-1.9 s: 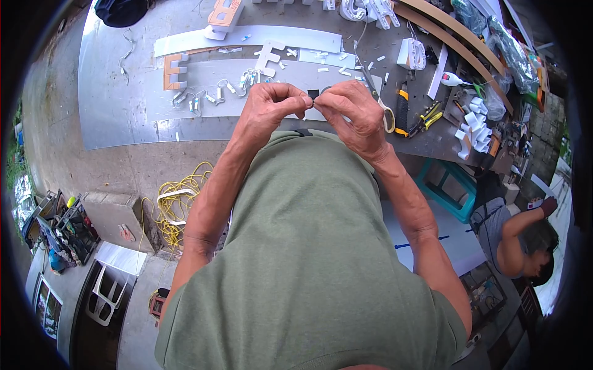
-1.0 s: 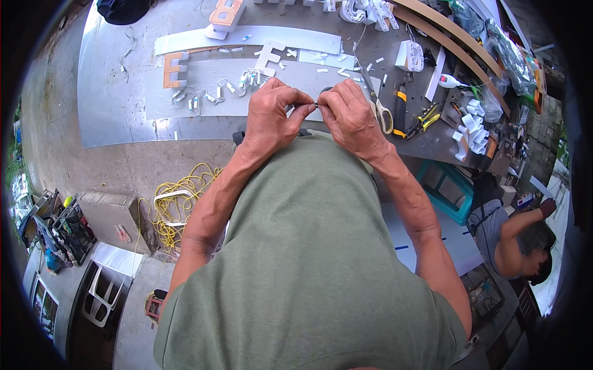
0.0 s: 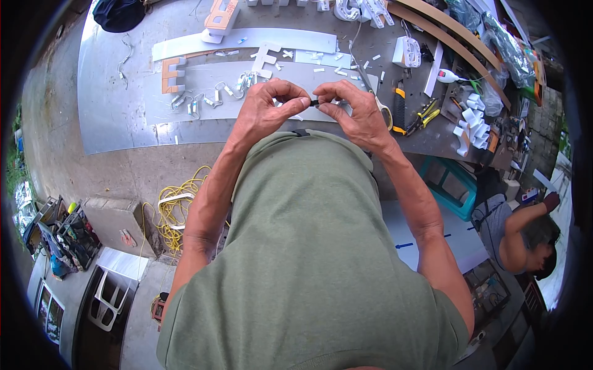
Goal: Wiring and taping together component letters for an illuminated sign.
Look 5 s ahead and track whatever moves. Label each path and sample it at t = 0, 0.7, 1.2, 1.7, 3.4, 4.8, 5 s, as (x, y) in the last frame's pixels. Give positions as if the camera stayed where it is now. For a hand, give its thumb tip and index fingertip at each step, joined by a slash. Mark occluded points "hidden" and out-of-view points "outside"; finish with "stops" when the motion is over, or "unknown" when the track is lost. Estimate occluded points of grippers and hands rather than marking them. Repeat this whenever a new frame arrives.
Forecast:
LED module string with white wires: (301, 115) (298, 116) (294, 124) (287, 123) (296, 122) (307, 112) (309, 115)
piece of black electrical tape: (314, 103) (310, 108) (312, 115) (312, 118) (323, 119) (313, 110) (312, 114)
left hand: (307, 102)/(304, 99) (303, 102)/(306, 105) (306, 110)/(307, 113) (306, 113)/(309, 115) (318, 130)/(316, 118) (309, 115)/(306, 111) (307, 118)/(305, 111)
right hand: (321, 108)/(319, 91) (321, 112)/(312, 95) (321, 116)/(314, 108) (321, 121)/(317, 112) (324, 123)/(327, 122) (321, 114)/(317, 106) (318, 118)/(319, 110)

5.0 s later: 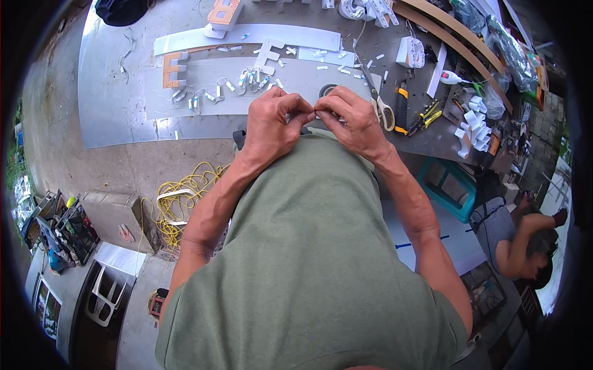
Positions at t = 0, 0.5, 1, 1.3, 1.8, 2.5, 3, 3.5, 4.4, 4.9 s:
LED module string with white wires: (311, 113) (314, 111) (313, 115) (313, 116) (293, 124) (291, 125) (293, 126) (293, 116) (289, 115) (314, 114)

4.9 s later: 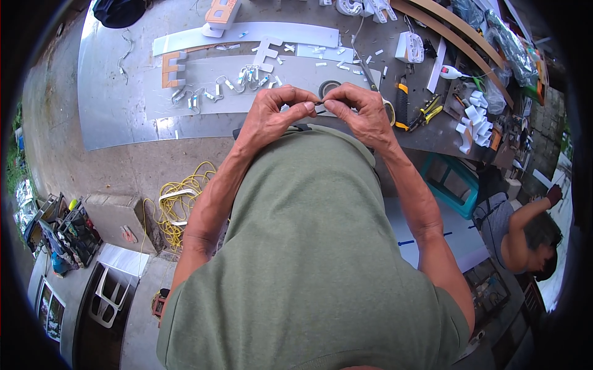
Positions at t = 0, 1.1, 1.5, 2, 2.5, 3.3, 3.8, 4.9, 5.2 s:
LED module string with white wires: (313, 110) (314, 111) (306, 107) (293, 102) (292, 84) (282, 81) (266, 87) (256, 46) (259, 45)
left hand: (314, 111)/(314, 108) (313, 108)/(313, 101) (311, 101)/(310, 93) (275, 93)/(281, 73) (266, 102)/(272, 80) (282, 93)/(284, 62) (256, 94)/(257, 90) (265, 36)/(264, 48) (262, 33)/(264, 47)
right hand: (326, 107)/(327, 104) (323, 105)/(323, 104) (323, 94)/(322, 97) (342, 74)/(339, 70) (366, 52)/(363, 46) (307, 75)/(302, 67) (298, 80)/(292, 74) (294, 60)/(291, 60) (285, 52)/(283, 52)

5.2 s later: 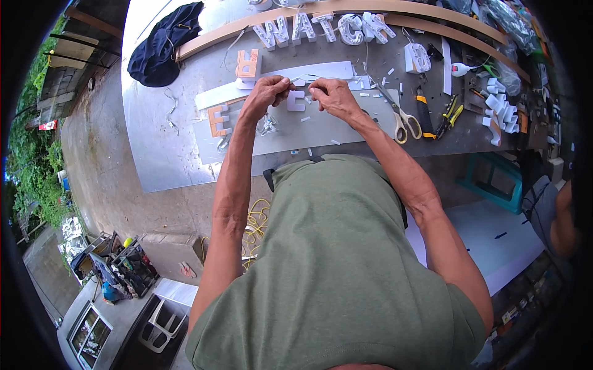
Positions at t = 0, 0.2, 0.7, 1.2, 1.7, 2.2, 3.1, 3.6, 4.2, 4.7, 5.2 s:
white letter E: (296, 99) (294, 97) (295, 102) (307, 121) (298, 120) stops
LED module string with white wires: (288, 90) (282, 91) (282, 97) (299, 111) (310, 118) (311, 119) (307, 104) stops
left hand: (287, 78)/(293, 90) (284, 74)/(290, 82) (281, 89)/(288, 93) (298, 111)/(301, 115) (311, 120)/(313, 121) (309, 122)/(311, 121) (302, 109)/(301, 106) stops
right hand: (311, 92)/(310, 91) (301, 107)/(303, 98) (312, 118)/(308, 111) (322, 120)/(321, 117) (313, 113)/(313, 115) (319, 115)/(317, 116) (316, 107)/(311, 99) (318, 105)/(314, 97) (315, 105)/(310, 97) stops

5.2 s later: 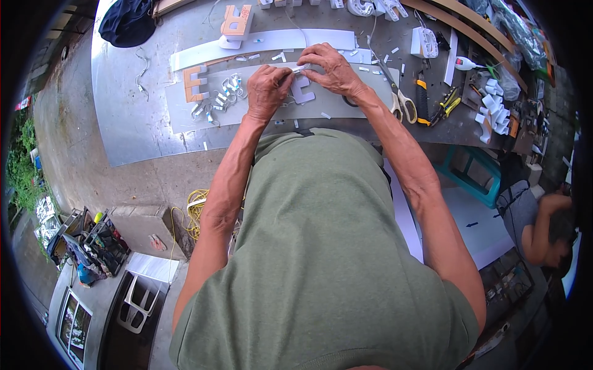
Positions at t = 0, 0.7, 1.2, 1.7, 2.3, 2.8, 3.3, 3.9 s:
LED module string with white wires: (296, 69) (294, 72) (292, 73) (293, 70) (294, 67) (286, 82) (287, 79) (293, 81)
left hand: (292, 76)/(290, 72) (292, 77)/(290, 69) (289, 80)/(288, 64) (292, 75)/(290, 68) (292, 73)/(291, 67) (278, 87)/(272, 86) (290, 90)/(284, 93) (292, 82)/(292, 85)
right hand: (305, 72)/(302, 64) (300, 69)/(303, 65) (300, 69)/(302, 66) (300, 68)/(301, 65) (300, 68)/(301, 59) (314, 93)/(314, 89) (316, 99)/(311, 94) (305, 95)/(308, 86)

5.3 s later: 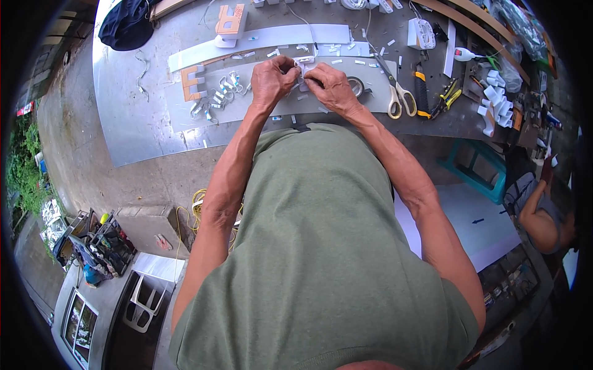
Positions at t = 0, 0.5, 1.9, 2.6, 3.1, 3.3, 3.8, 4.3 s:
right hand: (308, 81)/(309, 78) (311, 81)/(312, 76) (304, 77)/(307, 73) (310, 79)/(312, 72) (302, 100)/(300, 92) (312, 91)/(309, 84) (315, 74)/(314, 69) (320, 78)/(321, 77)

